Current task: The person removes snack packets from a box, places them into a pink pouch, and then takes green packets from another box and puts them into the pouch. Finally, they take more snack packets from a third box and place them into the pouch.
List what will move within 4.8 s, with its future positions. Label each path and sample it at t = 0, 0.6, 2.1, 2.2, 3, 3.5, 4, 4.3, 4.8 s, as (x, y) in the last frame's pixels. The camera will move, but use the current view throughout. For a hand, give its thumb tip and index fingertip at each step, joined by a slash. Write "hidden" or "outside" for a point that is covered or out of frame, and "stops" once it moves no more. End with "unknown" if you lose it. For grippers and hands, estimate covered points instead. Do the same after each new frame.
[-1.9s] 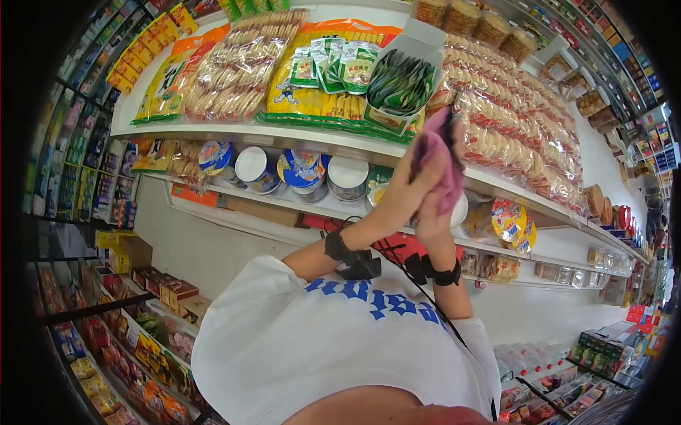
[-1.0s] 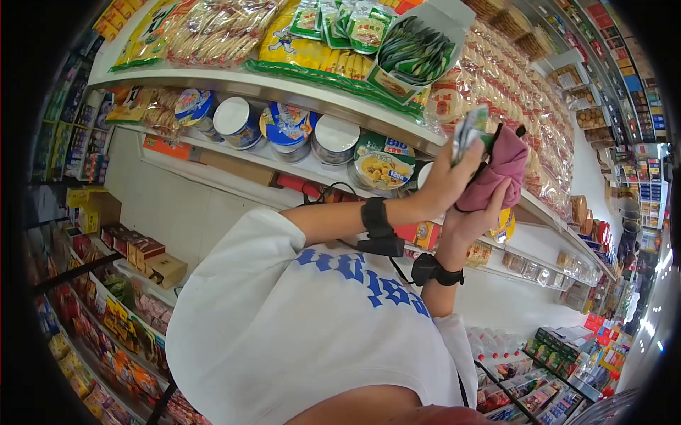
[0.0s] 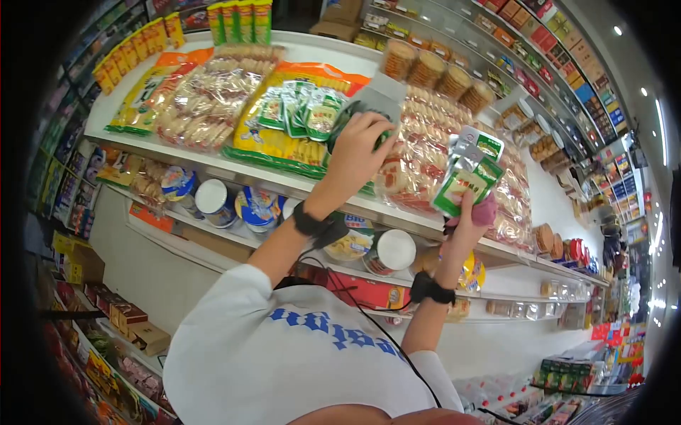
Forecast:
pink cloth with black trim: (482, 210) (466, 202) (458, 197) (456, 195) (461, 206) stops
green and white snack packet: (466, 184) (435, 165) stops
green and white snack packet: hidden hidden hidden hidden hidden (427, 170) (377, 210) (304, 144) (334, 132)
left hand: (393, 141)/(390, 127) (376, 105)/(373, 97) (385, 147)/(382, 145) (387, 144)/(382, 142) (389, 141)/(378, 134) (406, 201)/(411, 193) (383, 204)/(386, 189) (308, 131)/(309, 112) (339, 131)/(338, 121)
right hand: (467, 192)/(474, 189) (465, 196)/(473, 192) (448, 193)/(474, 185) (444, 195)/(469, 187) (429, 202)/(447, 190) (435, 204)/(426, 186) (388, 213)/(385, 205) (419, 191)/(417, 178) (378, 155)/(389, 138)

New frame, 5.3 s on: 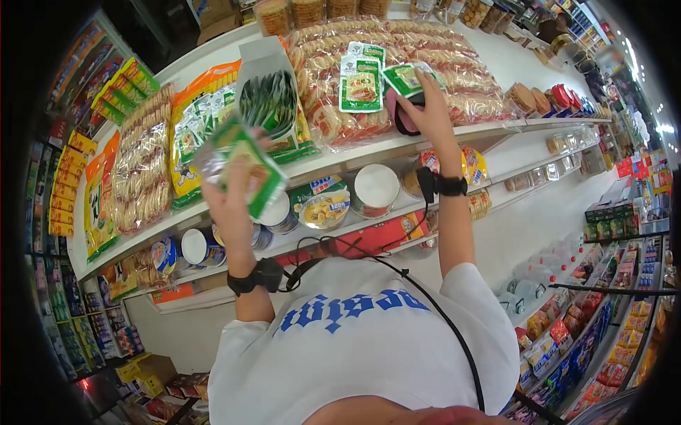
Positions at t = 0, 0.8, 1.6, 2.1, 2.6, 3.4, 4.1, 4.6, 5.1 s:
pink cloth with black trim: (404, 110) (310, 144) (347, 153) (314, 190) (286, 201) (349, 165) (455, 79) (442, 71) (442, 71)
green and white snack packet: (410, 78) (410, 78) (410, 78) (410, 78) (410, 78) (410, 78) (410, 78) (403, 105) (327, 169)
green and white snack packet: (243, 168) (313, 114) (283, 154) (287, 142) (269, 148) (315, 164) (289, 172) (314, 182) (301, 166)
left hand: (241, 156)/(237, 135) (288, 126)/(322, 112) (252, 144)/(281, 132) (260, 150)/(278, 106) (237, 153)/(267, 112) (302, 136)/(286, 117) (262, 160)/(276, 152) (298, 158)/(313, 157) (316, 156)/(321, 150)
right hand: (402, 98)/(429, 68) (318, 172)/(310, 130) (343, 160)/(341, 126) (312, 204)/(299, 156) (278, 230)/(262, 169) (336, 185)/(337, 155) (439, 89)/(464, 70) (397, 131)/(394, 114) (351, 197)/(337, 191)

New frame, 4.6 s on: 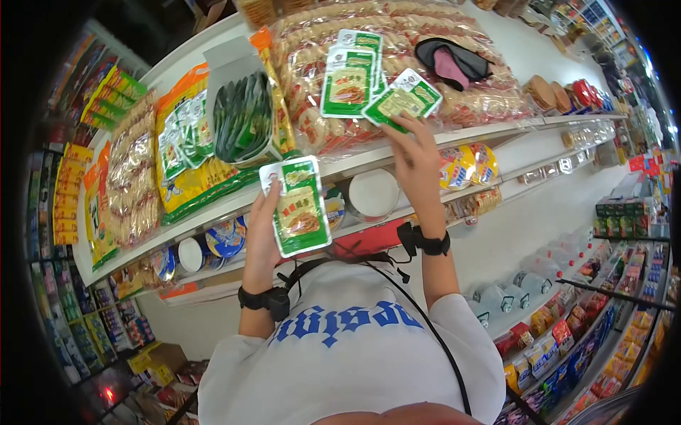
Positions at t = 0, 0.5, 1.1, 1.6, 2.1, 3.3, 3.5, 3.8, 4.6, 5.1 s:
green and white snack packet: (347, 83) (347, 83) (347, 83) (347, 83) (352, 77) (330, 163) (293, 197) (250, 206) (265, 214) (266, 224)
green and white snack packet: (402, 103) (310, 181) (332, 153) (261, 200) (272, 222) (244, 206) (233, 196) hidden hidden hidden
green and white snack packet: (296, 206) (281, 187) (269, 193) (245, 184) (242, 189) (217, 190) (215, 186) hidden hidden hidden
small stack of green snack packets: (363, 47) (363, 47) (363, 47) (363, 47) (363, 47) (302, 183) (263, 157) hidden hidden hidden
left hand: (275, 182)/(295, 175) (296, 177)/(305, 166) (258, 185)/(263, 168) (251, 193)/(253, 176) (262, 209)/(256, 178) (247, 196)/(241, 176) (240, 200)/(237, 182) (244, 199)/(229, 175) (255, 220)/(199, 181) (216, 212)/(210, 188)
right hand: (393, 140)/(388, 121) (336, 223)/(320, 220) (337, 173)/(341, 159) (293, 225)/(279, 198) (351, 82)/(367, 72) (326, 178)/(331, 154) (299, 204)/(299, 174) (294, 200)/(290, 167) (287, 221)/(291, 203) (273, 226)/(284, 210)

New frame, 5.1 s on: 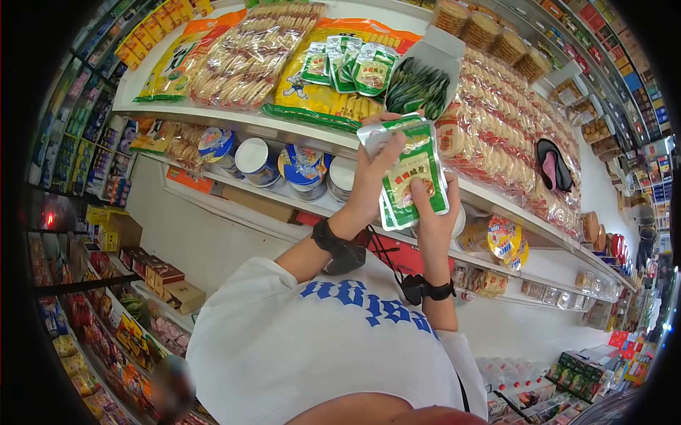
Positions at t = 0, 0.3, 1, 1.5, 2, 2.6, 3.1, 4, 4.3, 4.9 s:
green and white snack packet: (411, 177) (406, 171) (410, 164) (446, 41) (442, 47) (437, 46) (441, 45) (438, 46) (431, 71) (425, 88)
left hand: (403, 137)/(397, 117) (395, 131)/(398, 114) (401, 132)/(385, 101) (455, 51)/(430, 18) (429, 57)/(423, 28) (422, 60)/(424, 40) (425, 60)/(425, 39) (418, 62)/(417, 48) (388, 51)/(380, 37) (360, 61)/(328, 59)
right hand: (415, 183)/(424, 179) (418, 196)/(415, 178) (400, 187)/(418, 158) (441, 62)/(457, 51) (441, 68)/(470, 52) (428, 64)/(440, 53) (440, 51)/(461, 29) (431, 53)/(459, 18) (436, 64)/(465, 30) (416, 108)/(431, 90)

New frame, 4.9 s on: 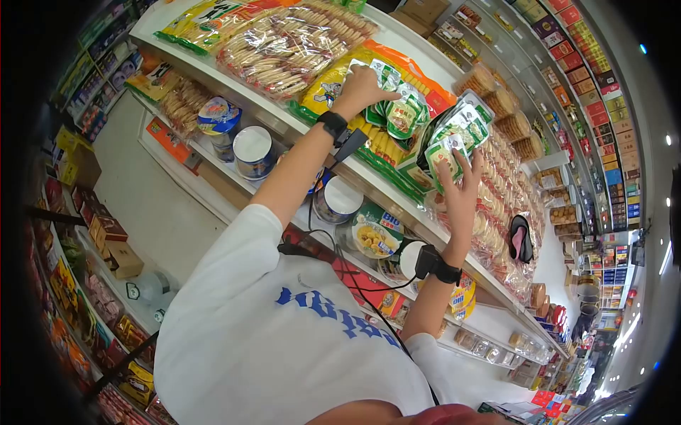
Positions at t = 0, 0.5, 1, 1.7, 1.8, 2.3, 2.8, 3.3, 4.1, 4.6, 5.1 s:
green and white snack packet: (452, 151) (457, 142) (459, 141) (457, 138) (459, 137) (470, 136) hidden hidden hidden hidden hidden
large bunch of green snack packets: (392, 103) (407, 107) (361, 92) (390, 96) (394, 100) (399, 96) (445, 116) (493, 134) (497, 144) (488, 140) (482, 145)
left hand: (396, 98)/(366, 82) (412, 113)/(408, 96) (359, 87)/(354, 78) (389, 99)/(377, 74) (392, 101)/(376, 73) (395, 99)/(388, 74) (442, 121)/(437, 96) (472, 155)/(481, 114) (471, 164)/(473, 90) (471, 180)/(465, 93) (472, 177)/(480, 99)
right hand: (440, 165)/(454, 153) (447, 150)/(493, 142) (450, 148)/(494, 143) (443, 147)/(488, 139) (447, 146)/(493, 138) (467, 139)/(519, 133) (459, 143)/(456, 140) (487, 155)/(500, 144) (478, 157)/(530, 170) (458, 160)/(507, 149) (456, 162)/(488, 149)

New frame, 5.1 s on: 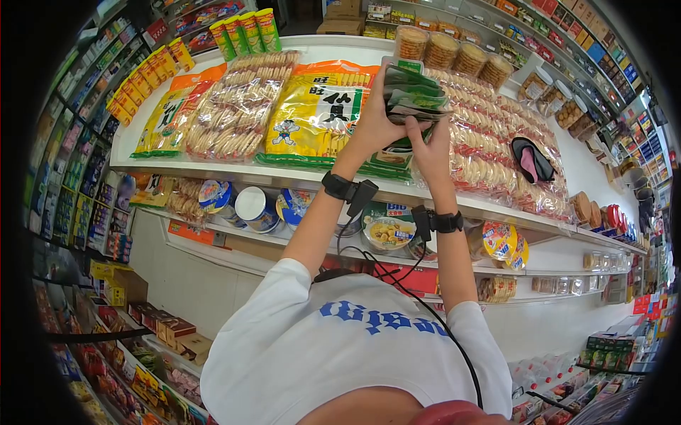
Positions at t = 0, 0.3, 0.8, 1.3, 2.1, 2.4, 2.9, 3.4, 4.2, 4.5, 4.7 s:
large bunch of green snack packets: (413, 96) (412, 96) (398, 95) (405, 99) (380, 102) (382, 112) (378, 122) (430, 150) (435, 165) stops
left hand: (425, 130)/(383, 60) (424, 131)/(389, 69) (410, 97)/(376, 76) (415, 103)/(391, 77) (396, 94)/(371, 78) (395, 101)/(374, 83) (385, 107)/(362, 93) (443, 148)/(405, 117) (416, 139)/(398, 110) (396, 129)/(408, 113) (374, 126)/(414, 133)
right hand: (401, 125)/(426, 96) (401, 119)/(427, 97) (428, 111)/(446, 99) (419, 112)/(441, 100) (399, 146)/(420, 123) (423, 139)/(426, 119) (420, 171)/(425, 154) (448, 177)/(452, 162) (434, 191)/(444, 176) (426, 191)/(439, 173) (421, 194)/(428, 176)

